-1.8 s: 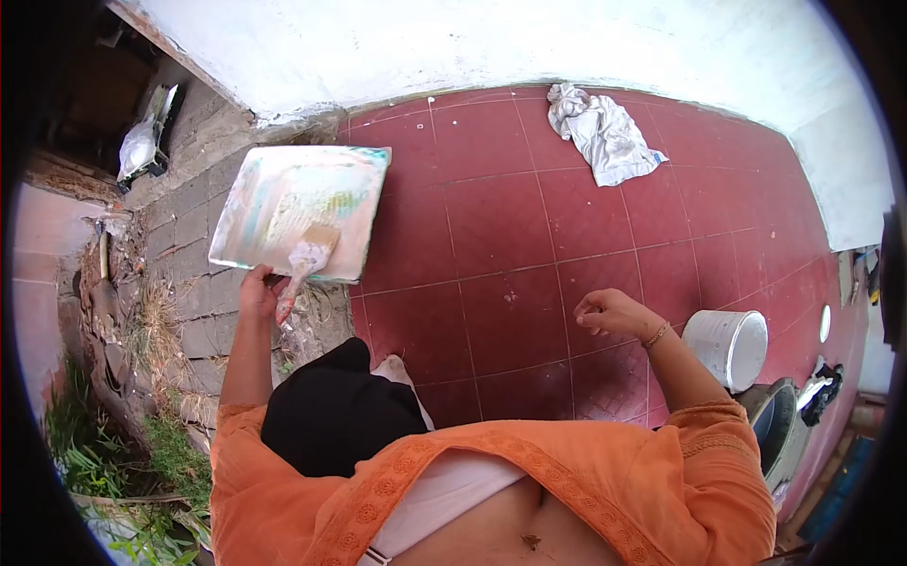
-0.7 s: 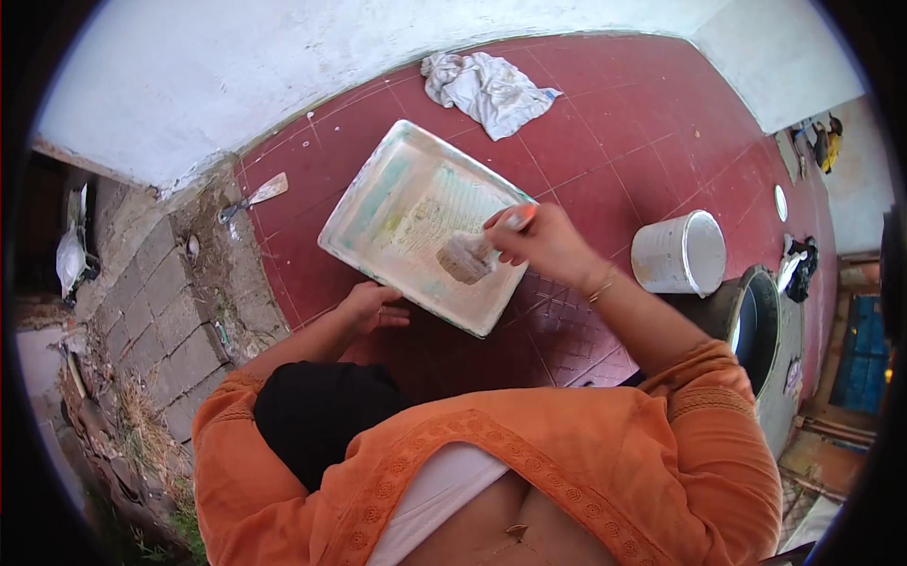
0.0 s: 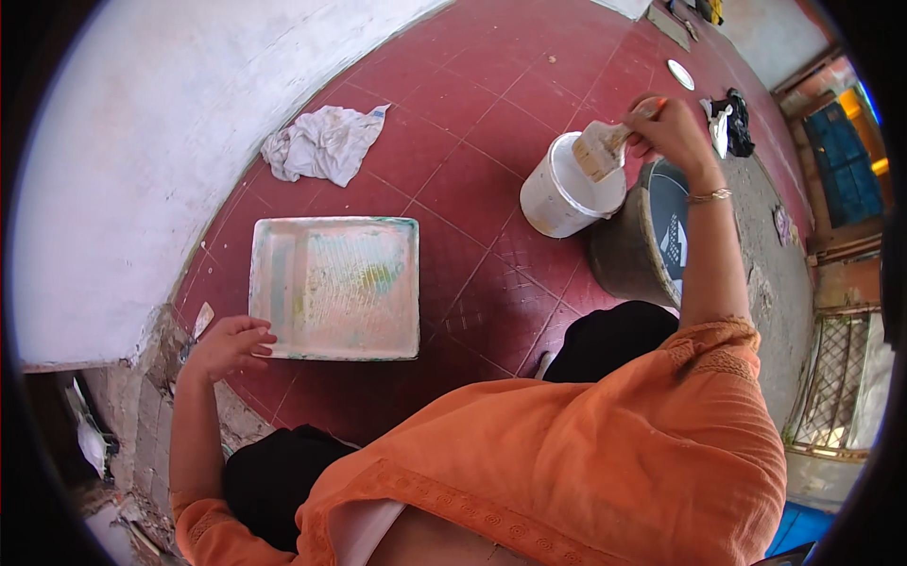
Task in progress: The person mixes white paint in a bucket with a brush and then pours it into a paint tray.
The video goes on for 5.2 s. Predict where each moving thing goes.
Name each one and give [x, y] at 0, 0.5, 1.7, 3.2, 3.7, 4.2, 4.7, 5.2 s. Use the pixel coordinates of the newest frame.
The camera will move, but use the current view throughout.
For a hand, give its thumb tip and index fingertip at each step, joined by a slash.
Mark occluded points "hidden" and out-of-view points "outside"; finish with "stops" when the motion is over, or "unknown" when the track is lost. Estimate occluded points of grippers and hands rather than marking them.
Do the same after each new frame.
paintbrush with orange-tipped handle: [612, 139] [589, 184] [561, 176] [521, 216] [530, 214] [519, 191] [513, 183] [500, 192]
white paint bucket: [571, 187] [571, 187] [571, 187] [516, 207] stops
left hand: [265, 328]/[268, 330] [332, 355]/[326, 314] [352, 282]/[352, 279] [491, 217]/[476, 218] [467, 228]/[450, 227] [365, 330]/[347, 287] [273, 328]/[255, 293] [284, 345]/[264, 296]
right hand: [627, 109]/[630, 115] [593, 158]/[593, 159] [570, 162]/[573, 163] [518, 203]/[526, 203] [522, 202]/[529, 200] [519, 185]/[528, 182] [513, 178]/[518, 177] [503, 181]/[508, 181]

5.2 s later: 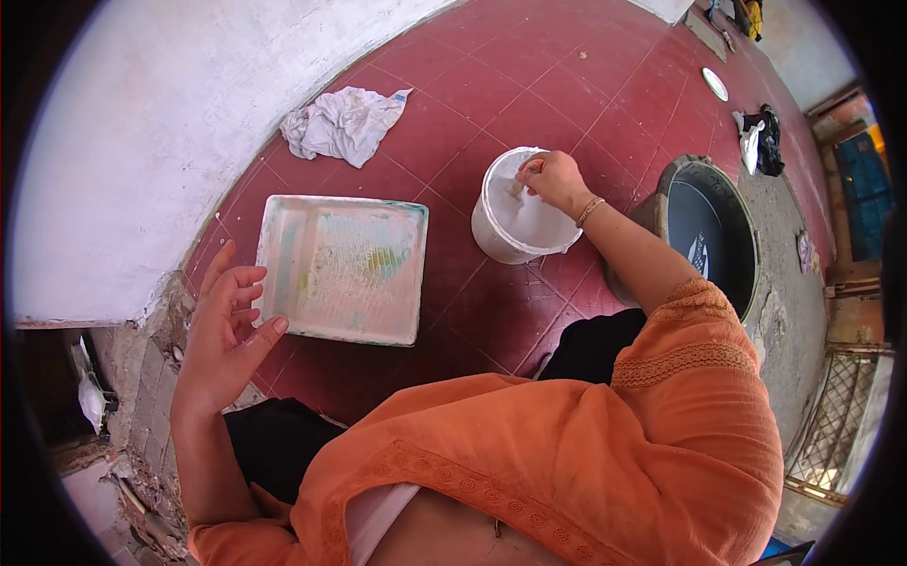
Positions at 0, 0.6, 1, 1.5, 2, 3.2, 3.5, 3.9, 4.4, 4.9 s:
paintbrush with orange-tipped handle: [517, 185] [523, 190] [527, 214] [543, 214] [552, 211] [549, 209] [517, 192] [529, 220] [545, 213] [541, 192]
left hand: [275, 319]/[262, 269] [275, 321]/[264, 268] [277, 321]/[261, 269] [277, 332]/[262, 274] [279, 338]/[263, 276] [281, 337]/[265, 274] [285, 337]/[272, 273] [287, 345]/[271, 278] stops
right hand: [520, 174]/[526, 175] [527, 177]/[530, 178] [529, 202]/[532, 205] [538, 193]/[545, 195] [543, 188]/[551, 187] [540, 189]/[546, 188] [521, 183]/[524, 187] [527, 205]/[537, 207] [538, 192]/[547, 195] [541, 182]/[549, 182]

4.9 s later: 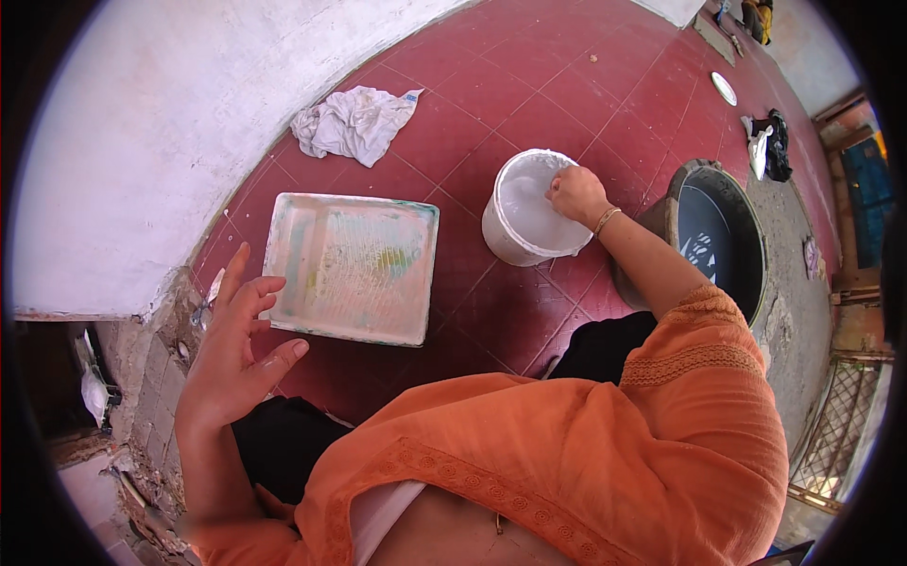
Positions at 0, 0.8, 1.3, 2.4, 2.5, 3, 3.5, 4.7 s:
paintbrush with orange-tipped handle: [550, 194] [529, 222] [542, 224] [552, 211] [536, 222] [547, 222] [547, 201] [555, 213]
right hand: [550, 185]/[558, 184] [534, 204]/[535, 208] [540, 206]/[547, 208] [548, 200]/[550, 197] [536, 210]/[542, 209] [543, 202]/[549, 203] [546, 192]/[552, 192] [547, 194]/[552, 190]

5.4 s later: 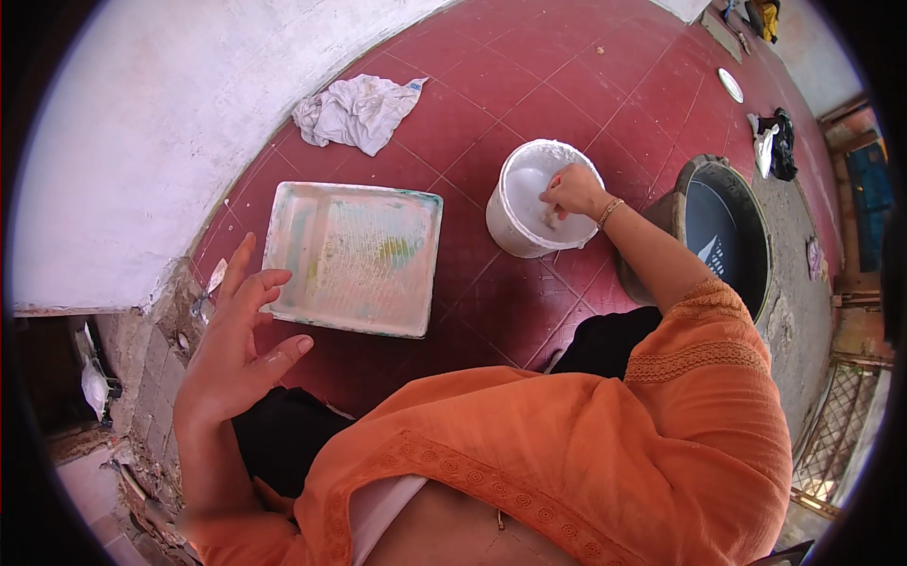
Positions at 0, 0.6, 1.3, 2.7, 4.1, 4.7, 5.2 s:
paintbrush with orange-tipped handle: [551, 212] [550, 212] [538, 207] [534, 182] [534, 180] [530, 188] [537, 215]
right hand: [546, 191]/[555, 196] [547, 189]/[554, 192] [539, 187]/[545, 194] [539, 174]/[541, 177] [538, 171]/[545, 172] [540, 176]/[543, 178] [538, 198]/[541, 201]

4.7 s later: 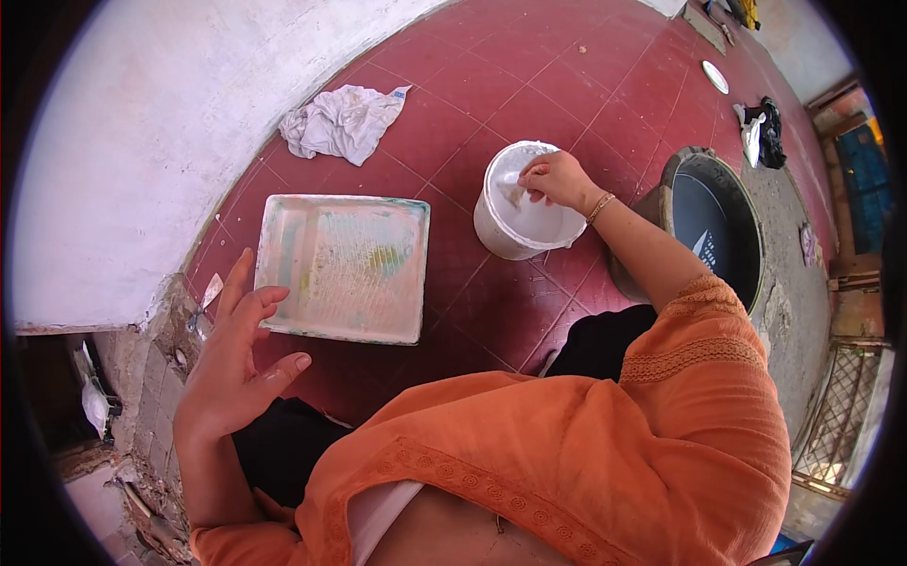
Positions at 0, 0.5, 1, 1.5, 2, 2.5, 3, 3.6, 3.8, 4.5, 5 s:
paintbrush with orange-tipped handle: [516, 191] [525, 217] [539, 216] [547, 180] [564, 168] [553, 171] [561, 183] [561, 186] [570, 197] [581, 196] [570, 185]
right hand: [525, 178]/[529, 180] [525, 201]/[528, 203] [538, 197]/[540, 193] [579, 161]/[575, 157] [596, 169]/[593, 156] [572, 169]/[569, 159] [563, 170]/[570, 165] [563, 163]/[567, 159] [574, 169]/[575, 167] [594, 156]/[596, 155] [650, 135]/[635, 136]

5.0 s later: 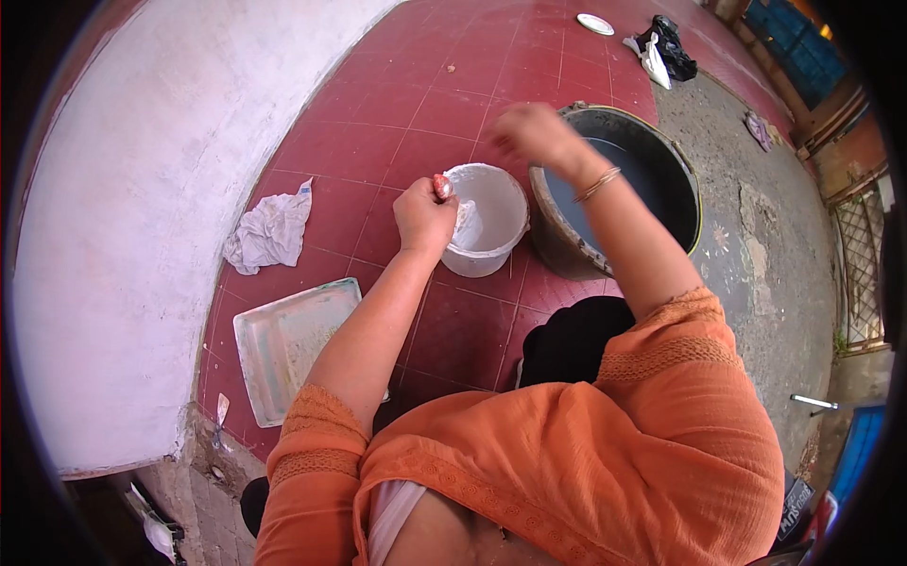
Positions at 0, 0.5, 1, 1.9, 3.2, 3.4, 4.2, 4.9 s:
paintbrush with orange-tipped handle: [458, 211] [470, 190] [465, 195] [468, 198] [472, 204] [470, 203] [466, 217] [461, 191]
left hand: [453, 191]/[444, 188] [448, 159]/[443, 159] [449, 168]/[445, 167] [449, 176]/[447, 174] [456, 203]/[464, 197] [453, 208]/[465, 203] [449, 209]/[457, 205] [460, 188]/[456, 167]
right hand: [502, 128]/[492, 137] [610, 176]/[603, 182] [514, 128]/[503, 145] [583, 153]/[575, 160] [510, 135]/[501, 154] [502, 144]/[497, 161] [545, 129]/[533, 142] [465, 199]/[468, 191]

